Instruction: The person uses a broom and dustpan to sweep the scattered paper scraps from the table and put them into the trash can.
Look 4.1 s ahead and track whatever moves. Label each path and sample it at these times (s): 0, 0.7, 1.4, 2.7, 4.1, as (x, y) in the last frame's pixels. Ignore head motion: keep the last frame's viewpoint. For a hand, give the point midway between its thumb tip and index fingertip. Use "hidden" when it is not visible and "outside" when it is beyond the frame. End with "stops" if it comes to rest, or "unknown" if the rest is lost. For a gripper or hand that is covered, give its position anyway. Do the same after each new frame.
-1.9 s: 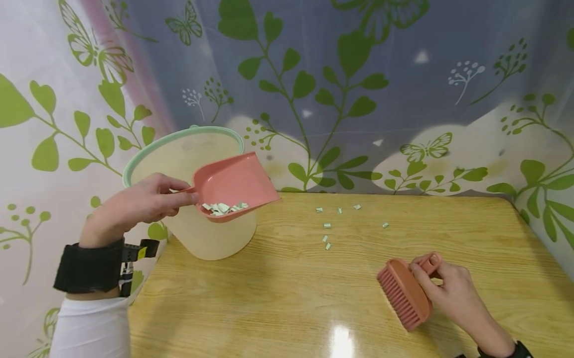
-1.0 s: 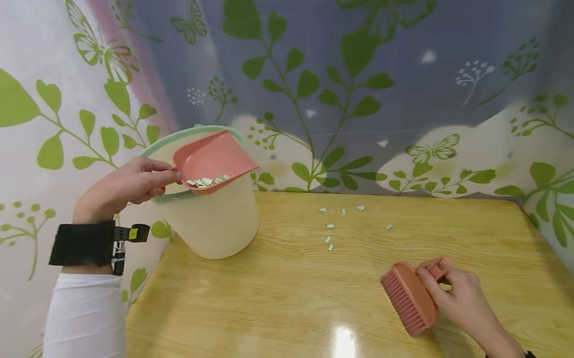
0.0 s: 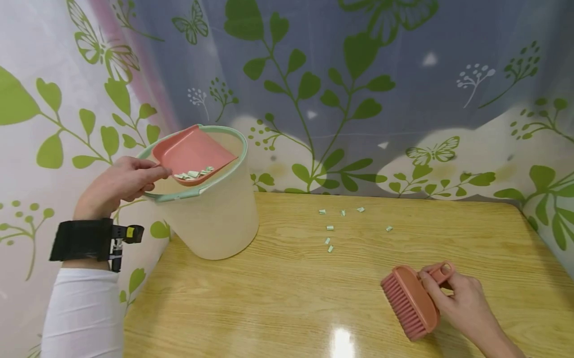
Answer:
pink dustpan: (193, 156) (190, 155) (189, 156) (191, 155) (191, 137)
left hand: (176, 176) (178, 175) (176, 177) (178, 173) (181, 163)

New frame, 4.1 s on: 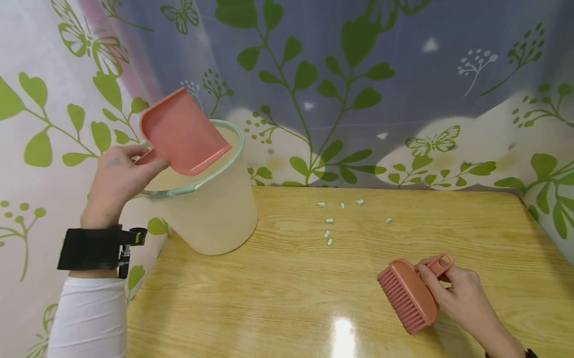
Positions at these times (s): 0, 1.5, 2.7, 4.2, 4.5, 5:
pink dustpan: (184, 132) (302, 216) (336, 275) (335, 280) stops
pink hand brush: (409, 292) (411, 294) (410, 293) (347, 239) (354, 243) (352, 231)
pale green paper scrap: (330, 242) (330, 242) (330, 242) hidden (336, 242) (347, 245)
left hand: (174, 159) (279, 229) (308, 273) stops
right hand: (412, 261) (413, 261) (412, 260) (354, 242) (367, 243) (364, 231)

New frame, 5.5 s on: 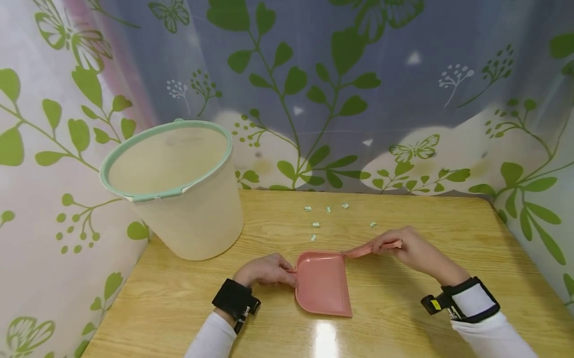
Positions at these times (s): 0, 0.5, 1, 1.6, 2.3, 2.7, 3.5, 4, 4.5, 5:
pink hand brush: (363, 250) (344, 238) (363, 248) (364, 257) (375, 251) (350, 265) (381, 213) (376, 231) (378, 229) (373, 244)
pale green paper scrap: (334, 249) (334, 250) (351, 257) (357, 263) (306, 301) stops
pale green paper scrap: (373, 225) (373, 225) (373, 225) (373, 225) (373, 225) (373, 225) (373, 225) (369, 235) (372, 256) (372, 256)
right hand: (374, 246) (357, 236) (369, 244) (368, 253) (367, 249) (345, 259) (379, 215) (378, 231) (380, 228) (379, 242)

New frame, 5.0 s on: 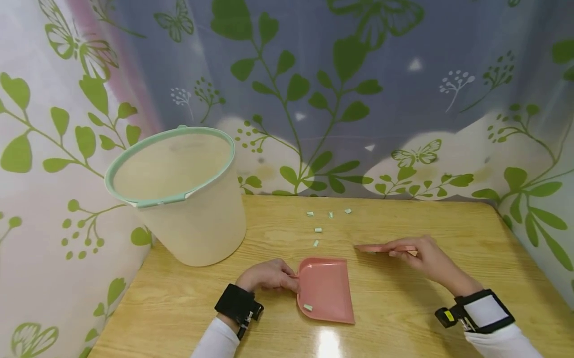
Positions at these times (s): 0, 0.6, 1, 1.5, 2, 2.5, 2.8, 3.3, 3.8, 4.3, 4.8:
pink hand brush: (376, 249) (398, 238) (382, 257) (402, 252) (396, 256) (396, 256) (385, 263) (355, 283) (329, 283) (320, 242) (349, 250)
pale green paper scrap: (375, 261) (375, 261) (380, 270) (380, 284) (380, 284) (380, 284) (380, 284) (348, 293) (315, 300) stops
right hand: (382, 247) (395, 239) (386, 257) (399, 255) (386, 253) (389, 256) (376, 259) (351, 263) (332, 259) (327, 238) (360, 248)

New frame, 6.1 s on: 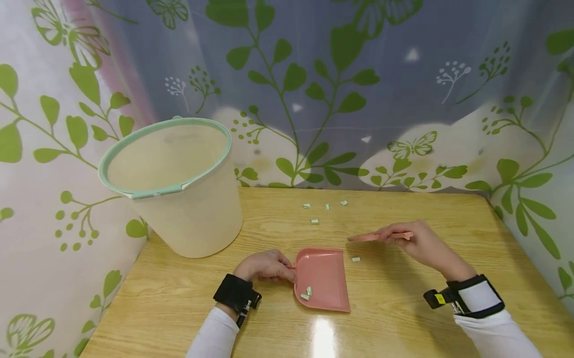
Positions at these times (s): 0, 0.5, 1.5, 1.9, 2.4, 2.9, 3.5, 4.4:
pink hand brush: (370, 238) (364, 243) (383, 251) (358, 259) (369, 252) (347, 275) (328, 257) (330, 234)
pale green paper scrap: (356, 259) (356, 259) (356, 259) (357, 274) (351, 281) (336, 291) (318, 297) (318, 297)
right hand: (380, 238) (365, 242) (375, 251) (358, 260) (362, 252) (343, 256) (331, 238) (341, 236)

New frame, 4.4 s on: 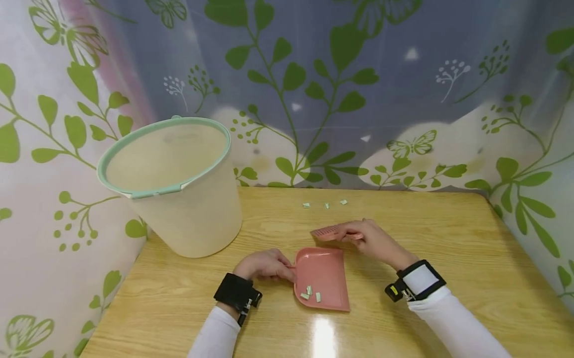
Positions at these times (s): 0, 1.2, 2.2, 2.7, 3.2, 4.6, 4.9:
pink hand brush: (330, 234) (359, 239) (370, 248) (375, 236) (368, 261) (352, 271) (340, 271)
pale green paper scrap: (315, 221) (315, 221) (315, 221) (315, 221) (361, 266) (304, 286) (301, 285)
right hand: (341, 235) (368, 236) (376, 245) (374, 238) (371, 259) (348, 251) (334, 251)

